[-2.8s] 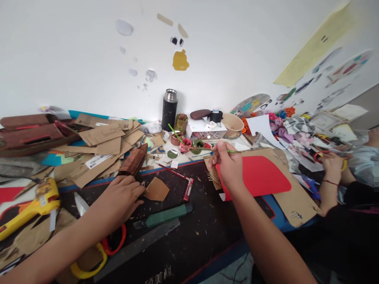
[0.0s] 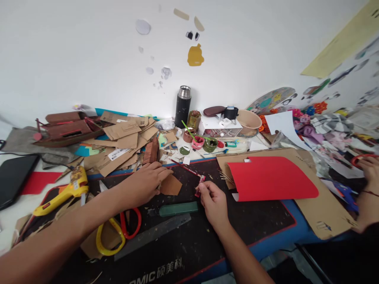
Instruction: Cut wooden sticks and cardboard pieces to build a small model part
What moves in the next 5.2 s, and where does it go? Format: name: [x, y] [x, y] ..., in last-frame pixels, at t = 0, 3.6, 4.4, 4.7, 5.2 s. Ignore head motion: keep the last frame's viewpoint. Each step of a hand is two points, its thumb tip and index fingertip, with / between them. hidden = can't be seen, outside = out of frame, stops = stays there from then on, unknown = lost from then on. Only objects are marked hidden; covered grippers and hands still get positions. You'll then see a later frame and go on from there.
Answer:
small brown painted cardboard piece: [171, 185] [124, 151] [124, 151] [124, 151] hidden
thin wooden stick: hidden hidden [211, 156] [170, 165] [153, 157]
right hand: [200, 183]/[196, 191] [232, 151]/[229, 151] [210, 154]/[210, 157] [167, 167]/[169, 169] [161, 163]/[161, 166]

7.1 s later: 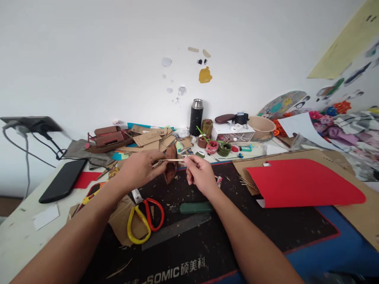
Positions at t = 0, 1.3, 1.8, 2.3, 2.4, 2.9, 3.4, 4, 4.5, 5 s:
thin wooden stick: [174, 160] [176, 159] [171, 162] [170, 165] [170, 165] [170, 164] [171, 165] [170, 165] [171, 164] [165, 158]
left hand: [167, 162]/[166, 164] [167, 161]/[166, 164] [163, 161]/[162, 164] [161, 163]/[163, 165] [162, 163]/[163, 166] [161, 164]/[163, 167] [162, 165]/[164, 167] [161, 165]/[163, 167] [163, 165]/[164, 167] [156, 160]/[157, 162]
right hand: [184, 157]/[183, 164] [186, 156]/[185, 163] [181, 162]/[178, 169] [177, 168]/[174, 174] [177, 168]/[175, 174] [179, 167]/[176, 174] [178, 166]/[177, 174] [179, 168]/[176, 174] [179, 169]/[177, 175] [188, 164]/[186, 168]

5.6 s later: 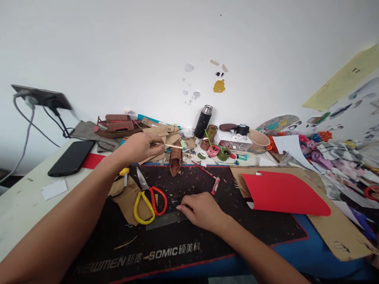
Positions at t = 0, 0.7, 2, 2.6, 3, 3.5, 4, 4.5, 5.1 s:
thin wooden stick: [170, 146] [168, 143] [164, 133] [181, 141] [167, 128] [171, 134] [172, 136] [174, 143] [175, 145]
scissors with red and yellow handles: [148, 197] [145, 197] [176, 152] [184, 163] [183, 164] [180, 169] stops
left hand: [164, 147]/[163, 149] [161, 145]/[163, 144] [165, 136]/[168, 139] [181, 144]/[179, 149] [164, 132]/[160, 140] [166, 136]/[165, 142] [166, 138]/[165, 142] [170, 146]/[167, 149] [171, 147]/[168, 151]
right hand: [178, 206]/[183, 208] [145, 212]/[150, 202] [177, 152]/[176, 153] [188, 156]/[178, 163] [187, 158]/[170, 158] [175, 162]/[170, 169] [168, 166]/[166, 167] [168, 166]/[169, 169] [168, 166]/[171, 170]

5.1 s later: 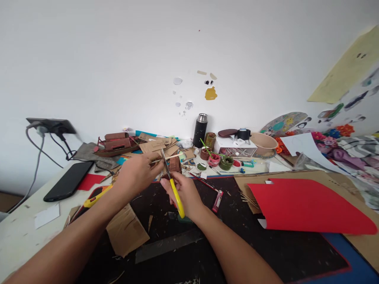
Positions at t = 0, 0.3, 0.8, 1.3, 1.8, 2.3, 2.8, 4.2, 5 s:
thin wooden stick: [166, 159] [166, 158] [167, 159] [168, 159] [167, 157] [170, 157] [170, 157] [171, 156] [199, 140]
scissors with red and yellow handles: [172, 185] [172, 185] [172, 185] [173, 183] [174, 182] [175, 183] [175, 182] [176, 185] [199, 172]
left hand: [161, 161]/[160, 165] [162, 161]/[161, 165] [162, 161]/[160, 166] [161, 161]/[160, 166] [160, 160]/[160, 163] [161, 160]/[162, 161] [161, 160]/[162, 163] [165, 159]/[163, 170] [157, 153]/[158, 154]
right hand: [159, 183]/[163, 186] [159, 183]/[165, 187] [159, 183]/[164, 187] [160, 182]/[165, 187] [162, 181]/[167, 185] [161, 182]/[168, 184] [161, 183]/[165, 182] [169, 182]/[174, 187] [191, 158]/[190, 163]

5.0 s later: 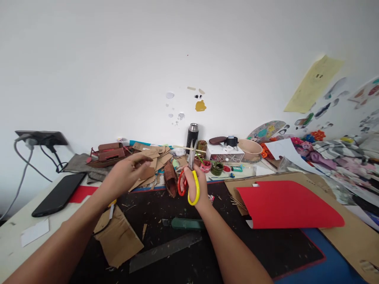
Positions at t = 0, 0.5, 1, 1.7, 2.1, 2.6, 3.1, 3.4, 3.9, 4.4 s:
thin wooden stick: [189, 148] [192, 148] [190, 148] [182, 152] [179, 154] [169, 159] [166, 162] stops
scissors with red and yellow handles: [190, 177] [192, 176] [191, 177] [186, 180] [183, 181] [179, 183] [173, 186] stops
small brown cardboard boat model: [171, 178] [171, 178] [161, 168] [132, 171] [129, 177] [131, 176] hidden hidden hidden hidden
left hand: [151, 162]/[152, 162] [170, 180]/[172, 161] [161, 171]/[161, 150] [132, 171]/[131, 152] [128, 178]/[129, 158] [136, 149]/[136, 144] [160, 167]/[159, 167] [159, 167]/[158, 171] stops
right hand: [183, 165]/[182, 170] [186, 164]/[185, 169] [185, 164]/[184, 168] [178, 170]/[177, 173] [175, 172]/[174, 175] [168, 179]/[170, 183] [166, 183]/[167, 188] [161, 186]/[163, 188] [158, 189]/[161, 184] [157, 187]/[159, 185]

